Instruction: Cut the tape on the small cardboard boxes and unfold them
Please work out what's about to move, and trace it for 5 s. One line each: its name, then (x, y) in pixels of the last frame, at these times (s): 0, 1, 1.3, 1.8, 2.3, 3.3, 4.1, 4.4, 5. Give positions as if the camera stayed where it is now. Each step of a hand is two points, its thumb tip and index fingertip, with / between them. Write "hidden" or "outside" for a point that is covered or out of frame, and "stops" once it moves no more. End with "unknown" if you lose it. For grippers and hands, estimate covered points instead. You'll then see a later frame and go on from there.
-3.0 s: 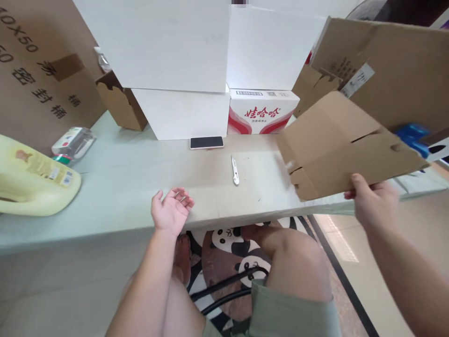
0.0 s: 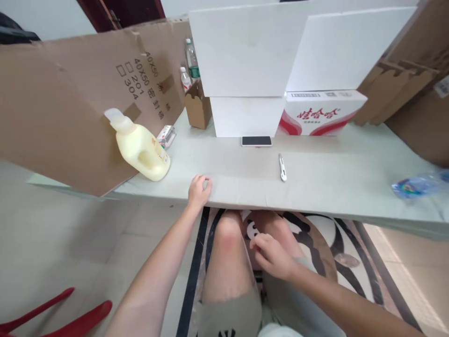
small brown cardboard box: (199, 106) (192, 124) (253, 171) (284, 186) (286, 198) (264, 182) (265, 187) (270, 193) (272, 193)
white utility knife: (282, 168) (282, 168) (282, 168) (282, 168) (282, 168) (282, 168) (282, 168) (282, 168) (291, 183)
left hand: (210, 182)/(211, 182) (204, 182)/(205, 175) (204, 179)/(201, 171) (245, 161)/(247, 157) (248, 191)/(249, 198) (228, 180)/(230, 176) (249, 189)/(247, 178) (270, 164)/(267, 156) (269, 165)/(265, 158)
right hand: (258, 251)/(252, 251) (199, 130)/(200, 136) (282, 182)/(286, 191) (329, 201)/(325, 185) (310, 199)/(306, 186) unknown

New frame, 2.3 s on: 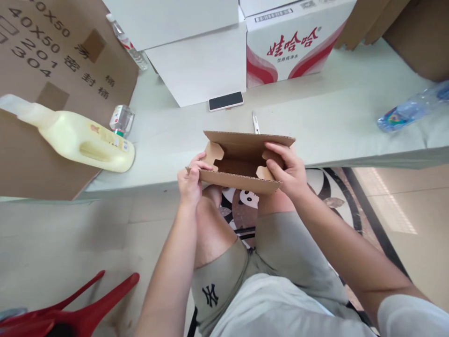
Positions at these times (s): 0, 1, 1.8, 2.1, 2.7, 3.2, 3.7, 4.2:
small brown cardboard box: (244, 164) (226, 151) (221, 157) (232, 163) (239, 161) (240, 161) (237, 164) (236, 165)
white utility knife: (256, 124) (256, 124) (256, 124) (256, 124) (266, 146) (295, 165) (291, 161) (275, 168)
left hand: (194, 166)/(208, 172) (183, 157)/(189, 152) (203, 163)/(200, 151) (225, 129)/(225, 119) (226, 130)/(225, 123) stops

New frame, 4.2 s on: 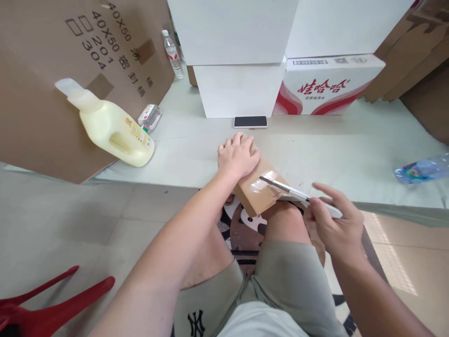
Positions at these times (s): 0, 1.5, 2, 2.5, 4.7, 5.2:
small brown cardboard box: (257, 183) (253, 175) (249, 168) (225, 164) (232, 153) (239, 168)
white utility knife: (302, 197) (304, 145) (291, 141) (285, 137) stops
left hand: (255, 150)/(254, 143) (251, 145)/(252, 138) (239, 142)/(246, 130) (198, 146)/(196, 144) unknown
right hand: (308, 198)/(306, 188) (306, 159)/(298, 153) (279, 157)/(276, 151) (266, 158)/(253, 157) (287, 152)/(285, 151) unknown

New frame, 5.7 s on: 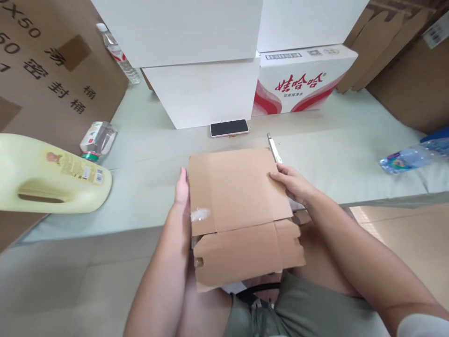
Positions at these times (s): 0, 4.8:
right hand: (269, 171)/(267, 169) (244, 233)/(256, 243)

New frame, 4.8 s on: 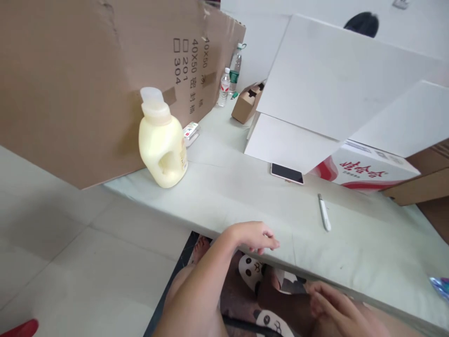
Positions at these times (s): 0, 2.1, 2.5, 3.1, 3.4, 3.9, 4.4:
small brown cardboard box: (246, 104) (301, 210) (365, 218) (391, 247) (394, 250) (394, 256) (384, 257)
left hand: (280, 244)/(271, 249) (249, 191)/(246, 181) (271, 189)/(271, 186) (290, 199)/(282, 202) (294, 202)/(287, 198) (298, 205)/(287, 198) (297, 202)/(291, 203)
right hand: (303, 276)/(308, 294) (324, 210)/(320, 202) (336, 226)/(345, 216) (361, 247)/(357, 244) (362, 253)/(356, 247) (363, 257)/(356, 251) (373, 247)/(359, 238)

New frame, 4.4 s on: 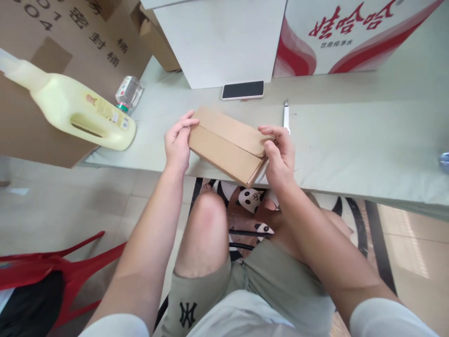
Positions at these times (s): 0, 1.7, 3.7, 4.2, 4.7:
small brown cardboard box: (227, 145) (208, 122) (210, 123) (211, 127) (211, 122)
white utility knife: (286, 116) (286, 116) (251, 157) (276, 115) (269, 128)
left hand: (192, 122)/(195, 126) (193, 128)/(197, 114) (189, 134)/(199, 120) (188, 133)/(197, 118) (180, 121)/(186, 121)
right hand: (267, 141)/(261, 137) (233, 133)/(225, 135) (253, 155)/(249, 162) (268, 130)/(259, 134) (243, 154)/(244, 145)

